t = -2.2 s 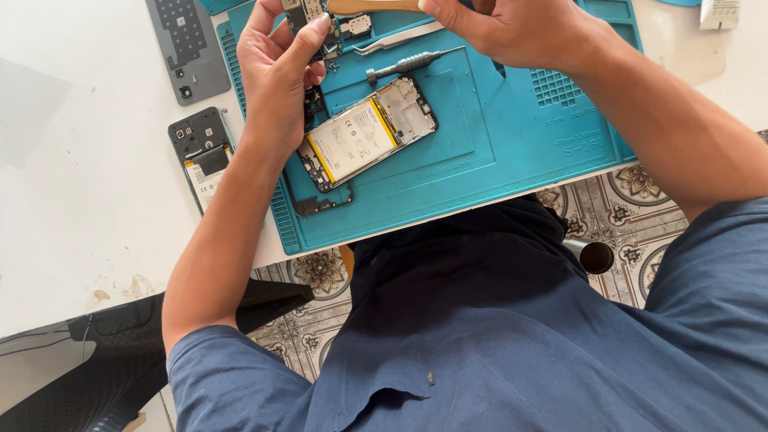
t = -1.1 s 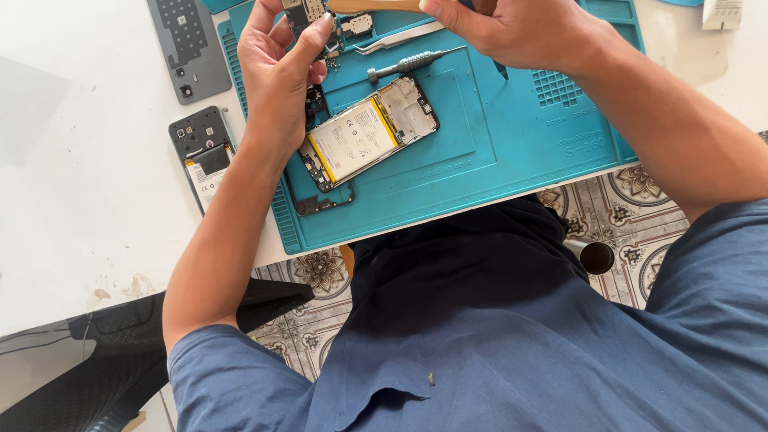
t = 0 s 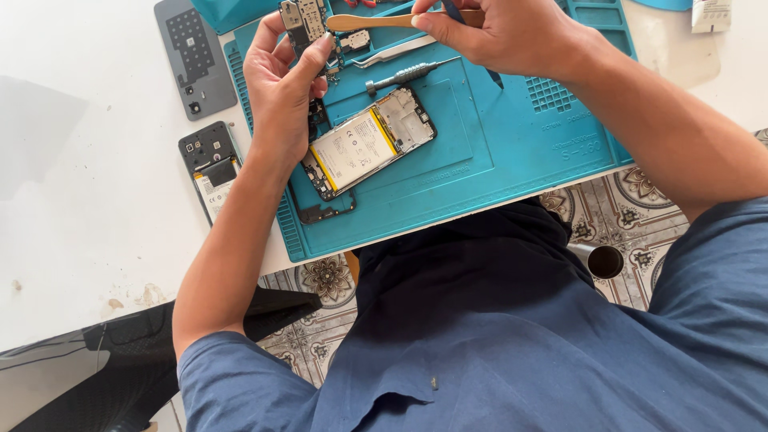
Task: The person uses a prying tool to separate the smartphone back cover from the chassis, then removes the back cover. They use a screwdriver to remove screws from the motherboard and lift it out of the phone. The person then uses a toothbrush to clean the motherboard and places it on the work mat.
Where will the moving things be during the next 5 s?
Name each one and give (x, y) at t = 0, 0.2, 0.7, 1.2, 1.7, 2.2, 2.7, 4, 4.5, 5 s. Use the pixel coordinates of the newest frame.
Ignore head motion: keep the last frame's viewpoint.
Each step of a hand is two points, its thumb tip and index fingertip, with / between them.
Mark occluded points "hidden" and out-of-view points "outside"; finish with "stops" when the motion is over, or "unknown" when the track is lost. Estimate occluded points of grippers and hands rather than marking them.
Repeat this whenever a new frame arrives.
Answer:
phone motherboard: (310, 29) (307, 28) (305, 25) (308, 26) (307, 26) (312, 25) (309, 24) (315, 34) (328, 37) (336, 35)
wooden toothbrush: (396, 20) (396, 19) (396, 17) (397, 19) (398, 18) (397, 15) (397, 17) (416, 25) (411, 32) (406, 40)
blue prying tool: (473, 42) (473, 41) (475, 40) (476, 42) (476, 42) (477, 43) (477, 43) (511, 76) (493, 69) (474, 61)
left hand: (326, 41)/(314, 23) (324, 41)/(312, 23) (321, 39)/(304, 17) (324, 38)/(311, 22) (323, 39)/(312, 21) (328, 41)/(311, 17) (323, 36)/(310, 14) (314, 42)/(311, 23) (320, 43)/(318, 26) (347, 58)/(333, 48)
right hand: (421, 27)/(424, 20) (420, 26)/(425, 19) (422, 23)/(427, 20) (421, 25)/(427, 22) (423, 23)/(428, 20) (421, 21)/(430, 22) (422, 23)/(428, 24) (435, 20)/(448, 21) unknown

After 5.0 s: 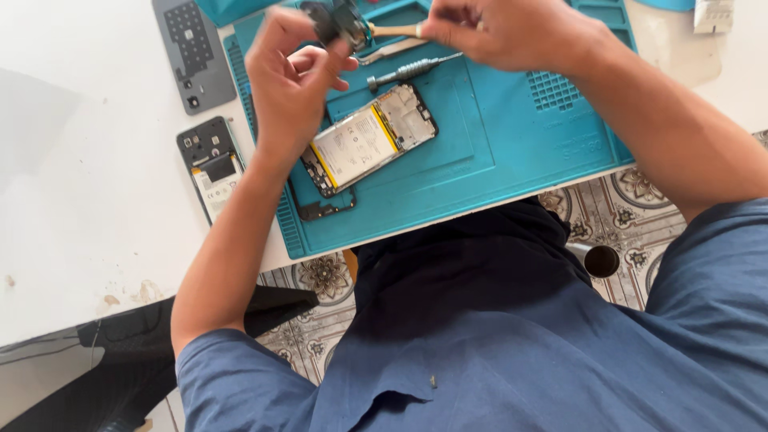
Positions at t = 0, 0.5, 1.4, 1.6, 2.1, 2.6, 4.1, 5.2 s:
phone motherboard: (337, 23) (384, 64) (370, 61) (369, 52) (363, 41) (370, 48) (375, 53) (375, 53)
blue prying tool: (476, 51) (456, 43) (460, 31) (452, 30) (441, 34) (438, 39) (436, 45) (432, 46)
left hand: (348, 46)/(333, 36) (381, 73)/(375, 78) (382, 80)/(378, 56) (383, 82)/(372, 45) (371, 73)/(357, 28) (372, 69)/(369, 40) (377, 76)/(374, 42) (376, 73)/(374, 39)
right hand: (426, 35)/(440, 31) (419, 72)/(422, 58) (420, 26)/(414, 28) (422, 37)/(418, 25) (420, 44)/(422, 32) (416, 48)/(418, 44) (419, 52)/(423, 49) (416, 51)/(422, 54)

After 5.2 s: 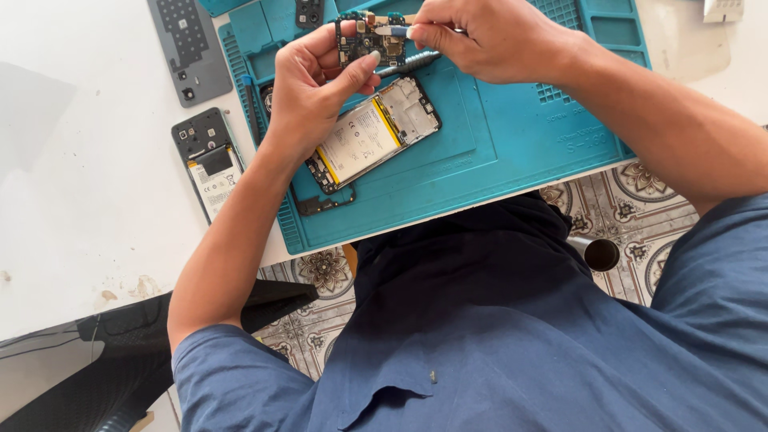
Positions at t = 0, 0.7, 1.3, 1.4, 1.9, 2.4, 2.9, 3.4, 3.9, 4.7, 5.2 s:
phone motherboard: (372, 40) (374, 41) (397, 67) (394, 61) (391, 66) (379, 63) (381, 64) (380, 70) (379, 71) (382, 71) (384, 77)
blue prying tool: (432, 32) (433, 36) (438, 20) (448, 13) (434, 25) (438, 33) (439, 31) (436, 32) (436, 36) stops
left hand: (374, 61)/(372, 25) (374, 62)/(372, 24) (394, 87)/(387, 30) (391, 82)/(379, 17) (383, 73)/(376, 41) (372, 58)/(373, 44) (374, 56)/(379, 41) (370, 57)/(377, 39) (369, 59)/(376, 41) (372, 58)/(378, 41) (375, 65)/(380, 48)
right hand: (415, 38)/(421, 41) (412, 40)/(426, 49) (409, 50)/(417, 42) (410, 43)/(421, 39) (413, 34)/(418, 18) (414, 43)/(411, 35) (415, 41)/(409, 33) (414, 41)/(407, 30) (412, 41)/(403, 34) stops

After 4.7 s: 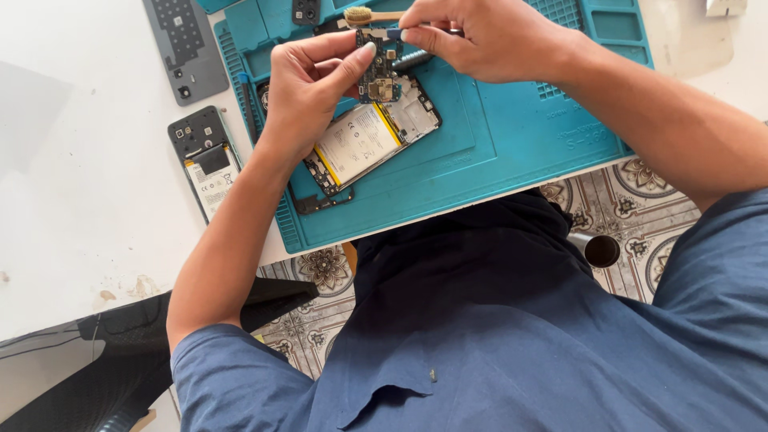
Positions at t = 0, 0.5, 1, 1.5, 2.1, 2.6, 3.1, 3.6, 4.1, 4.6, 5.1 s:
phone motherboard: (378, 66) (381, 72) (381, 70) (384, 70) (393, 73) (371, 53) (361, 48) stops
blue prying tool: (434, 32) (433, 33) (432, 33) (430, 19) (422, 54) (432, 24) (427, 65) (424, 65) (428, 70) (431, 57) (431, 70)
left hand: (367, 53)/(374, 35) (371, 61)/(375, 43) (370, 58)/(376, 39) (375, 59)/(381, 43) (376, 60)/(382, 54) (353, 39)/(361, 28) (346, 36)/(353, 29) stops
right hand: (409, 41)/(407, 33) (409, 39)/(405, 31) (409, 40)/(403, 35) (404, 50)/(408, 17) (401, 72)/(391, 53) (408, 58)/(411, 45) (420, 99)/(410, 62) (421, 95)/(413, 62) (418, 91)/(411, 75) (430, 73)/(424, 58) (426, 90)/(408, 75)

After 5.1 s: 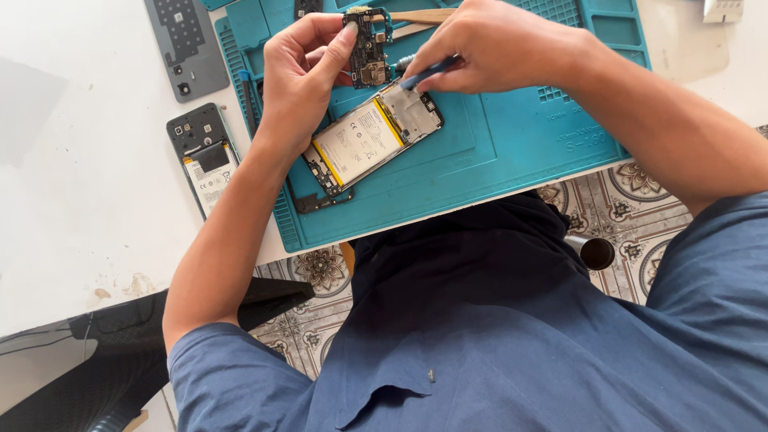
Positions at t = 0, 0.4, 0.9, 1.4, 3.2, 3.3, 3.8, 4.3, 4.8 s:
phone motherboard: (366, 48) (367, 50) (367, 52) (369, 52) (422, 131) (413, 129) stops
wooden toothbrush: (416, 16) (416, 16) (416, 16) (416, 16) outside outside (516, 50) (543, 112) (577, 125)
blue prying tool: (434, 68) (429, 70) (449, 58) (452, 53) outside outside (550, 56) (586, 108) (627, 114)
left hand: (351, 35)/(359, 29) (354, 35)/(362, 30) (355, 38)/(362, 33) (354, 36)/(362, 32) (417, 126)/(423, 123) (421, 127)/(432, 124) (409, 118)/(424, 106) (392, 109)/(419, 77) (404, 107)/(419, 75)
right hand: (428, 88)/(411, 73) (427, 83)/(421, 67) (451, 87)/(440, 61) (446, 73)/(442, 57) (458, 6)/outside (483, 4)/outside (541, 67)/(511, 40) (583, 114)/(542, 101) (615, 124)/(578, 110)

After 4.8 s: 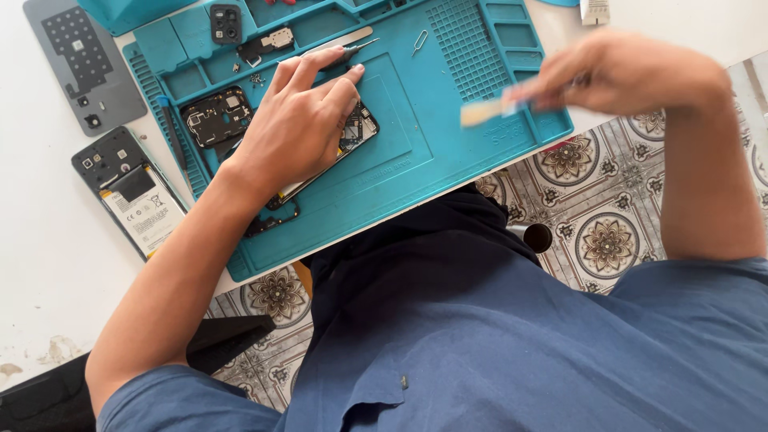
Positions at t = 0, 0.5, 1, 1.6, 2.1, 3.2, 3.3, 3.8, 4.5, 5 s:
wooden toothbrush: (506, 106) (541, 126) (542, 81) (493, 15) (591, 170) (514, 160) (575, 189) (503, 76) (452, 77) (478, 72)
blue prying tool: (546, 94) (588, 102) (582, 85) (521, 45) (646, 184) (566, 174) (630, 191) (534, 70) (480, 51) (513, 46)
right hand: (538, 104)/(505, 94) (575, 118)/(540, 111) (574, 102)/(547, 81) (511, 46)/(498, 12) (630, 187)/(579, 157) (544, 184)/(513, 157) (612, 201)/(566, 178) (539, 62)/(530, 62) (466, 51)/(488, 63) (487, 46)/(509, 62)

